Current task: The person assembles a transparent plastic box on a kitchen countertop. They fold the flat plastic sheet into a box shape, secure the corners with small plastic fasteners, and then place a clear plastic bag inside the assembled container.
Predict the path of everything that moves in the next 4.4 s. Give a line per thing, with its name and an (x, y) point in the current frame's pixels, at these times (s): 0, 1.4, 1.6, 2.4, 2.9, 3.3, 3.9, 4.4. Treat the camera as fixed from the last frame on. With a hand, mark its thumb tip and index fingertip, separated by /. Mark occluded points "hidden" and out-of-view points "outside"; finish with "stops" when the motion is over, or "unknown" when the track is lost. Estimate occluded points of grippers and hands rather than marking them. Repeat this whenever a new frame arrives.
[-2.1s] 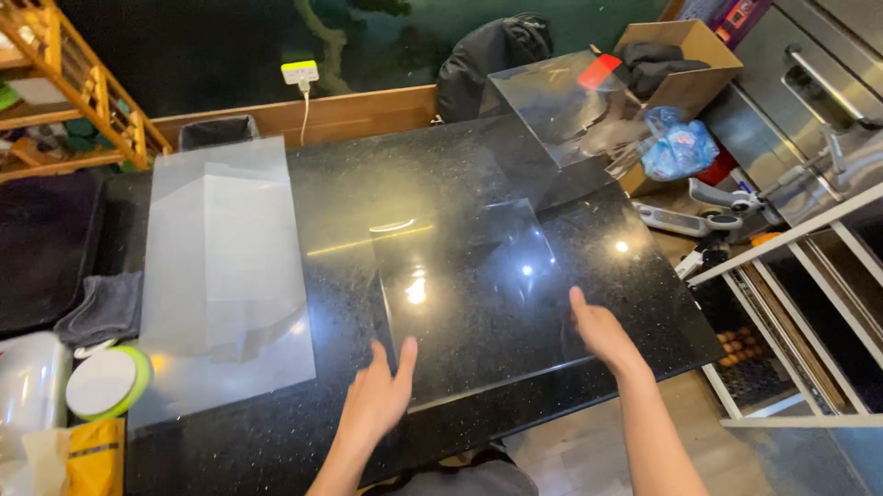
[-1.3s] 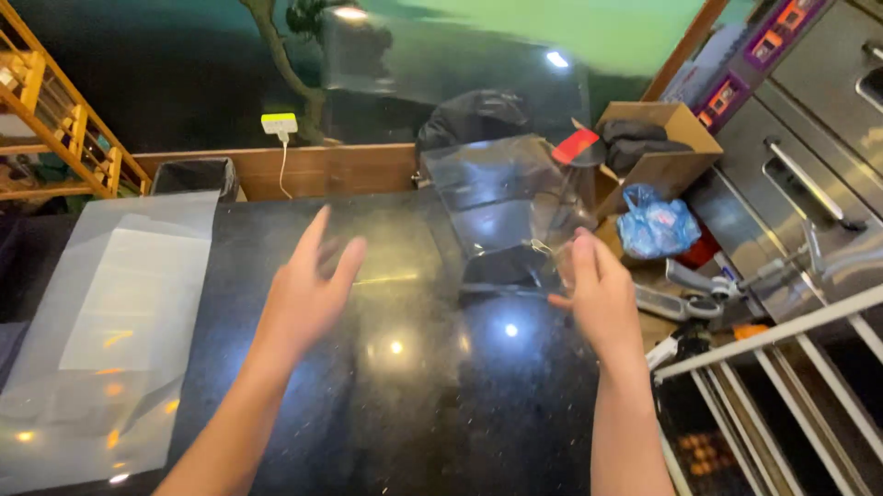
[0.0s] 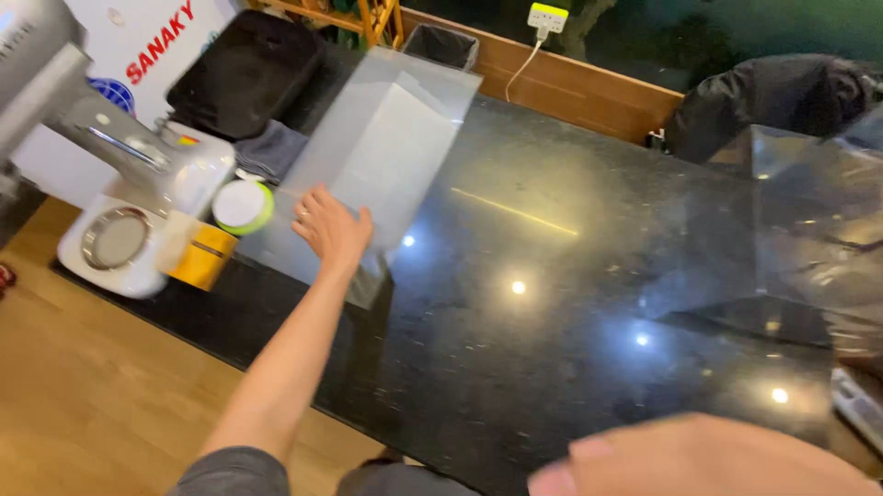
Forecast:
frosted plastic box blank with flaps: (366, 172) (474, 295) (480, 296) (485, 293) (477, 317) (460, 334) (462, 314) (464, 305)
left hand: (364, 216)/(329, 194) (418, 292)/(429, 280) (335, 293)/(348, 275) unknown

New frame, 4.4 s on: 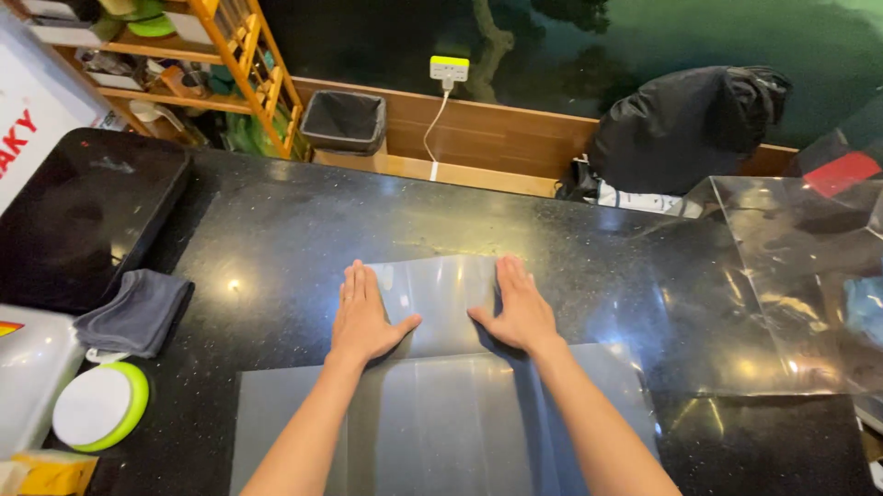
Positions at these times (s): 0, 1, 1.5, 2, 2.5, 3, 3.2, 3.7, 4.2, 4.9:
frosted plastic box blank with flaps: (441, 434) (441, 448) outside outside outside outside (440, 495) (437, 488) (436, 488) outside
left hand: (423, 321)/(367, 273) (340, 325)/(342, 335) (403, 453)/(352, 403) outside outside outside outside outside/(411, 485) outside/(408, 489) outside
right hand: (463, 311)/(501, 265) (530, 323)/(530, 325) (576, 395)/(607, 376) (630, 476)/(659, 477) (697, 484)/(640, 494) (474, 451)/(534, 394) (458, 436)/(523, 382) (466, 495)/(526, 429) outside outside

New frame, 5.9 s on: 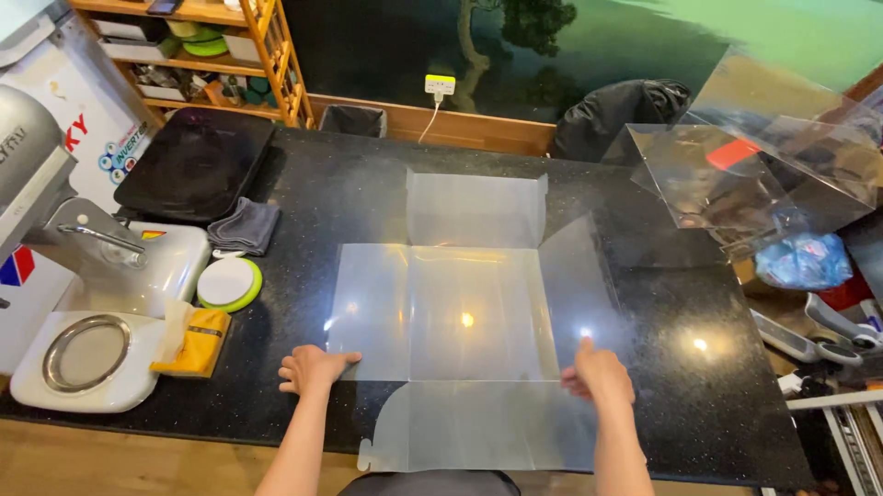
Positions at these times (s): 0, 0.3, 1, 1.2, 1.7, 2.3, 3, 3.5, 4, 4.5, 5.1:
frosted plastic box blank with flaps: (479, 314) (482, 311) (484, 304) (487, 302) (487, 300) (488, 309) (495, 312) (492, 309) (486, 303) (477, 293) (491, 287)
left hand: (363, 356)/(302, 356) (377, 319)/(365, 312) (479, 298)/(432, 242) (480, 290)/(431, 239) (451, 267)/(432, 241) (448, 272)/(433, 241) (495, 392)/(425, 330) (400, 350)/(394, 330) (417, 340)/(407, 338) (371, 324)/(376, 340) (511, 425)/(492, 373)
right hand: (579, 337)/(565, 376) (463, 350)/(479, 313) (473, 364)/(479, 306) (489, 337)/(485, 309) (430, 328)/(431, 299) (420, 374)/(408, 341) (598, 363)/(643, 363) (590, 348)/(596, 343) (557, 356)/(559, 349) (560, 346)/(557, 344) (590, 403)/(589, 401)

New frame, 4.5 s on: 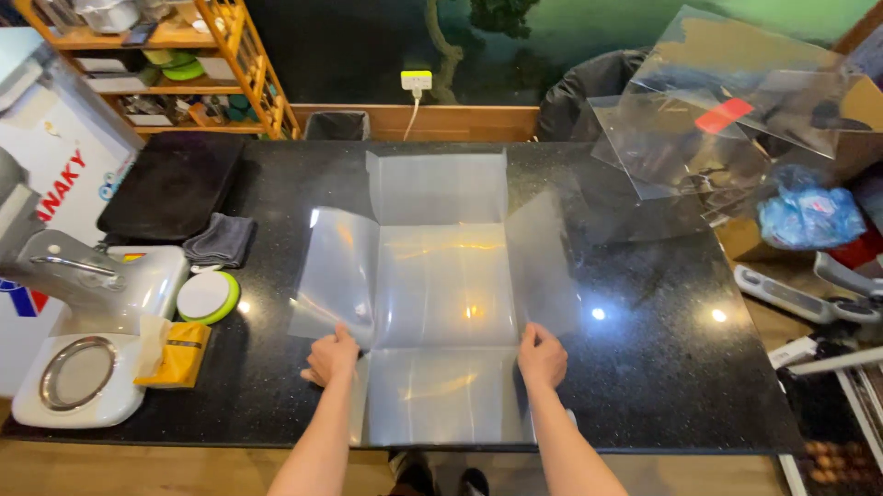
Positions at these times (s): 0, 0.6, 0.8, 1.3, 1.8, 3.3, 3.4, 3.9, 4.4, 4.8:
frosted plastic box blank with flaps: (444, 285) (449, 278) (451, 278) (454, 274) (452, 274) (435, 275) (432, 274) (434, 268) (434, 270) (440, 275)
left hand: (342, 325)/(350, 340) (472, 412)/(453, 363) (492, 423)/(481, 370) (490, 421)/(488, 366) (519, 371)/(518, 347) (364, 409)/(357, 370) (361, 416)/(364, 367) (413, 427)/(396, 379) (400, 437)/(382, 382) (370, 392)/(366, 391)
right hand: (531, 330)/(529, 328) (559, 385)/(561, 383) (577, 368)/(549, 363) (484, 398)/(510, 353) (473, 419)/(500, 358) (388, 398)/(380, 366) (391, 387)/(380, 364) (365, 373)/(367, 342) (378, 367)/(380, 344) (519, 385)/(547, 369)

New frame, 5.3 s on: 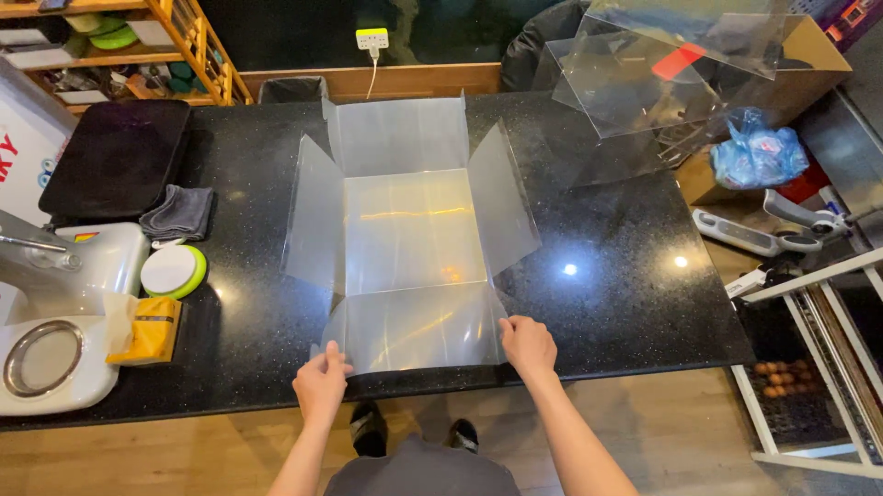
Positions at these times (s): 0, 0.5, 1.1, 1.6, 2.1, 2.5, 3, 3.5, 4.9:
left hand: (330, 344)/(350, 364) (341, 352)/(339, 360) (509, 336)/(519, 316) (543, 311)/(545, 300) (546, 306)/(548, 295) (548, 305)/(548, 292) stops
right hand: (504, 323)/(502, 331) (512, 320)/(512, 325) (525, 334)/(519, 330) (540, 319)/(528, 318) (545, 305)/(534, 315) (547, 303)/(534, 309) (546, 301)/(533, 304) (546, 303)/(531, 305) (545, 301)/(531, 296)

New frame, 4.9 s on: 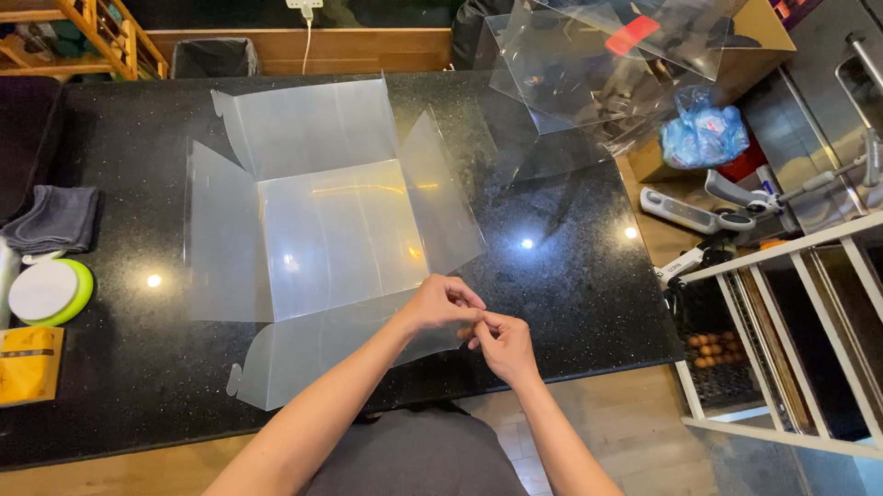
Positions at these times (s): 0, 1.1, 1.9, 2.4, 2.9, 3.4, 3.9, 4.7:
left hand: (478, 318)/(481, 303) (476, 315)/(478, 304) (474, 310)/(481, 298) (477, 290)/(470, 293) (471, 297)/(466, 301) (456, 320)/(446, 308) (449, 307)/(440, 290) (457, 311)/(455, 296)
right hand: (475, 318)/(461, 314) (474, 319)/(461, 311) (477, 317)/(466, 304) (478, 301)/(471, 288) (466, 313)/(468, 292) (455, 319)/(452, 300) (453, 315)/(452, 295) (467, 308)/(462, 301)

